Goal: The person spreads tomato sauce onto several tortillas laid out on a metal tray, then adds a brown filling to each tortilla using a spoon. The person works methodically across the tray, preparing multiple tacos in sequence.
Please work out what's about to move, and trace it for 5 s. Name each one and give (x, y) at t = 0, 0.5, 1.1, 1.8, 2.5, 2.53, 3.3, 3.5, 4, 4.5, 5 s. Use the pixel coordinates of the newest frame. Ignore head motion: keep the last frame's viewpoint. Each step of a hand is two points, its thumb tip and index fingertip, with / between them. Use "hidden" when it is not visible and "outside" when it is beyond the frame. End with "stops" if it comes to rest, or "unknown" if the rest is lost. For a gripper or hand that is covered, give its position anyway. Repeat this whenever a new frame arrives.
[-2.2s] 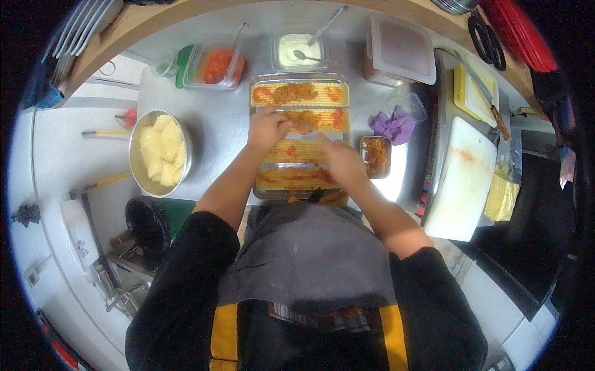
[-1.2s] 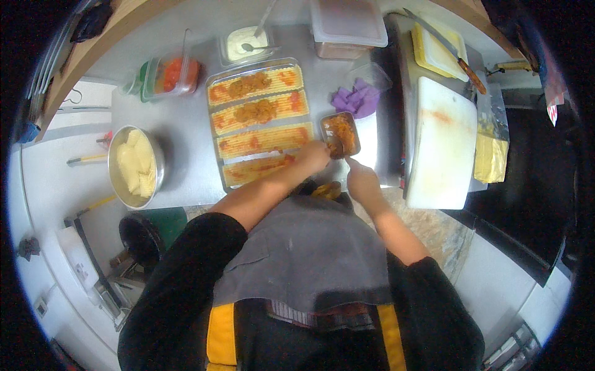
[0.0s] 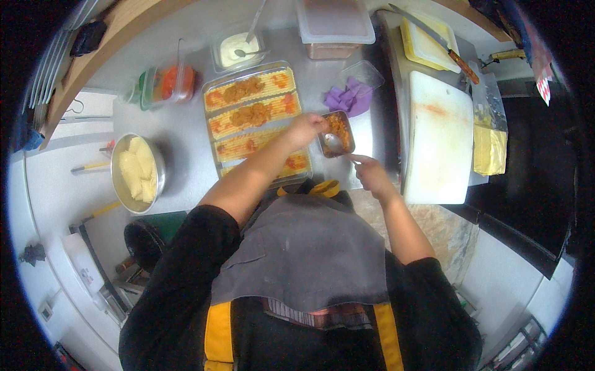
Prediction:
metal spoon: (343, 151) (353, 148) (354, 146) (353, 144) (356, 147) (356, 146) (351, 142) (346, 139) (331, 144) (346, 147) (286, 120)
small orange-brown food scrap: hidden hidden (311, 99) (330, 80) (342, 77) (343, 77) (356, 74) stops
left hand: (326, 127)/(326, 129) (323, 126)/(320, 121) (309, 105)/(303, 97) (336, 89)/(329, 85) (334, 94)/(330, 90) (335, 94)/(331, 90) (331, 110)/(328, 99) (325, 146)/(321, 115) (322, 154)/(320, 116) (325, 143)/(332, 128) (262, 117)/(257, 108)
right hand: (356, 167)/(347, 156) (368, 165)/(361, 151) (367, 166)/(362, 151) (363, 165)/(360, 148) (364, 170)/(361, 151) (364, 170)/(361, 151) (357, 166)/(356, 147) (350, 162)/(352, 142) (336, 158)/(336, 143) (355, 161)/(346, 150) (300, 130)/(293, 123)

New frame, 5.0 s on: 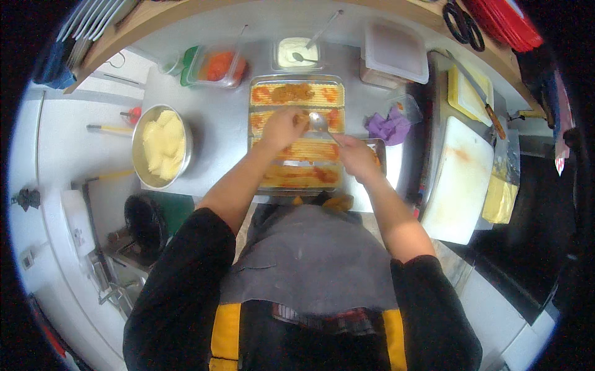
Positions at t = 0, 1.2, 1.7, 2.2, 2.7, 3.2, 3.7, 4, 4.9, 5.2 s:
metal spoon: (328, 134) (386, 170) (377, 175) (370, 176) (368, 178) (377, 181) (334, 156) (308, 148) (312, 160) (310, 160)
left hand: (305, 125)/(301, 114) (327, 131)/(324, 123) (354, 182)/(356, 148) (354, 178)/(352, 146) (354, 179)/(354, 144) (360, 178)/(368, 151) (292, 156)/(297, 131) (290, 159)/(298, 141) (290, 158)/(288, 142) (285, 156)/(283, 144)
right hand: (340, 146)/(333, 138) (392, 190)/(392, 173) (375, 201)/(380, 179) (371, 192)/(374, 172) (380, 197)/(373, 182) (387, 194)/(380, 183) (350, 166)/(340, 161) (322, 154)/(312, 150) (333, 171)/(323, 153) (334, 179)/(324, 160)

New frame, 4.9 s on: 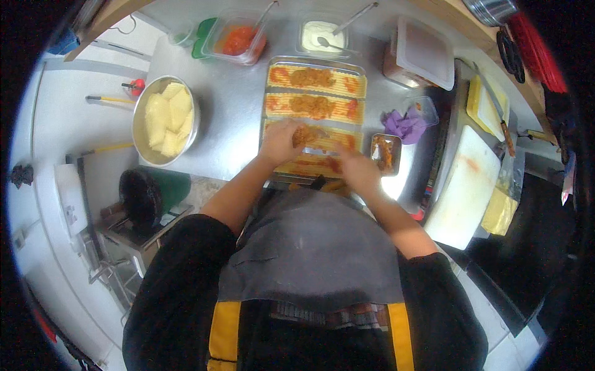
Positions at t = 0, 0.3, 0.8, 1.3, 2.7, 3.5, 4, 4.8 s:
metal spoon: (325, 148) (324, 149) (323, 148) (324, 149) (375, 167) (346, 146) (337, 142) (327, 141)
left hand: (302, 144)/(302, 127) (296, 142)/(295, 128) (291, 139)/(289, 131) (299, 138)/(297, 130) (364, 157)/(369, 137) (317, 143)/(325, 126) (323, 137)/(326, 134) (282, 131)/(288, 120)
right hand: (345, 162)/(337, 143) (345, 170)/(337, 151) (343, 168)/(335, 150) (346, 169)/(336, 149) (383, 183)/(375, 168) (358, 158)/(346, 147) (350, 154)/(338, 143) (344, 161)/(335, 141)

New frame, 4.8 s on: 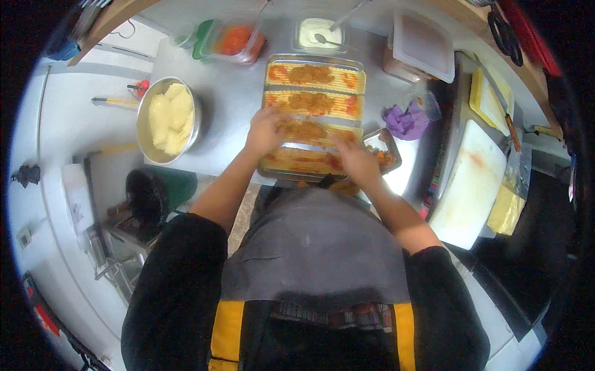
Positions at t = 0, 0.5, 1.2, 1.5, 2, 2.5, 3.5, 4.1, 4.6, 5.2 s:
metal spoon: (327, 134) (334, 140) (321, 137) (324, 130) (318, 129) (318, 132) (391, 159) (383, 173) (353, 157) (351, 145)
left hand: (282, 125)/(288, 114) (309, 145)/(316, 133) (297, 134)/(292, 125) (305, 139)/(294, 119) (299, 137)/(289, 121) (293, 135)/(291, 120) (364, 161)/(362, 151) (367, 162)/(371, 152) (335, 147)/(341, 136) (291, 137)/(285, 127)
right hand: (345, 155)/(335, 135) (350, 159)/(341, 141) (340, 156)/(330, 140) (340, 152)/(333, 132) (336, 148)/(325, 129) (339, 154)/(328, 136) (396, 183)/(395, 162) (388, 189)/(383, 174) (364, 170)/(355, 156) (364, 163)/(357, 149)

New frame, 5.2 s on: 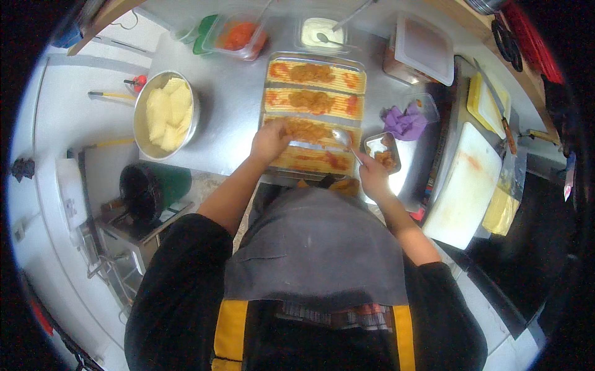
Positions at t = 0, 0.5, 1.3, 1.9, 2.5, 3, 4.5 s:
metal spoon: (350, 147) (402, 176) (381, 173) (384, 173) (314, 156) (326, 162) (319, 157)
left hand: (289, 138)/(284, 128) (344, 161)/(340, 143) (368, 170)/(372, 151) (367, 167)/(371, 149) (293, 160)/(293, 148) (299, 165)/(298, 151) (296, 155)/(297, 150)
right hand: (363, 166)/(356, 151) (410, 195)/(405, 179) (389, 183)/(384, 172) (392, 186)/(384, 176) (328, 175)/(322, 161) (334, 186)/(331, 167) (340, 183)/(329, 162)

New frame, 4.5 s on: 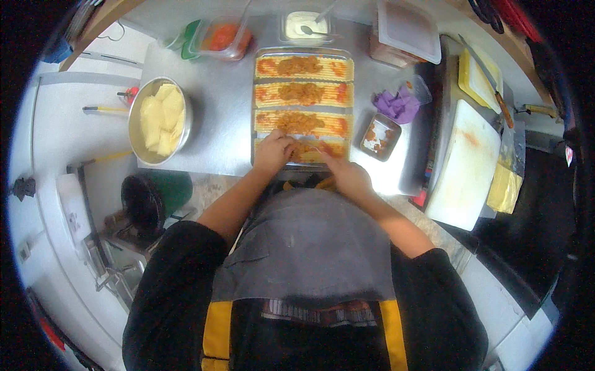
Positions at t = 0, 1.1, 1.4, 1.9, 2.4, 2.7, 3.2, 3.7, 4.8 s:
metal spoon: (314, 148) (392, 141) (384, 156) (391, 152) (377, 158) (373, 160) (371, 156) (327, 156) (390, 158)
left hand: (291, 149)/(291, 143) (348, 149)/(343, 142) (364, 135)/(355, 133) (373, 135)/(367, 131) (371, 130)/(366, 128) (371, 131)/(366, 128) (300, 120)/(300, 113) (317, 158)/(319, 146) (366, 160)/(368, 150)
right hand: (337, 173)/(324, 152) (401, 157)/(396, 144) (399, 171)/(390, 158) (406, 165)/(400, 160) (389, 172)/(382, 165) (386, 172)/(379, 165) (382, 171)/(374, 162) (340, 164)/(331, 160) (399, 179)/(397, 166)

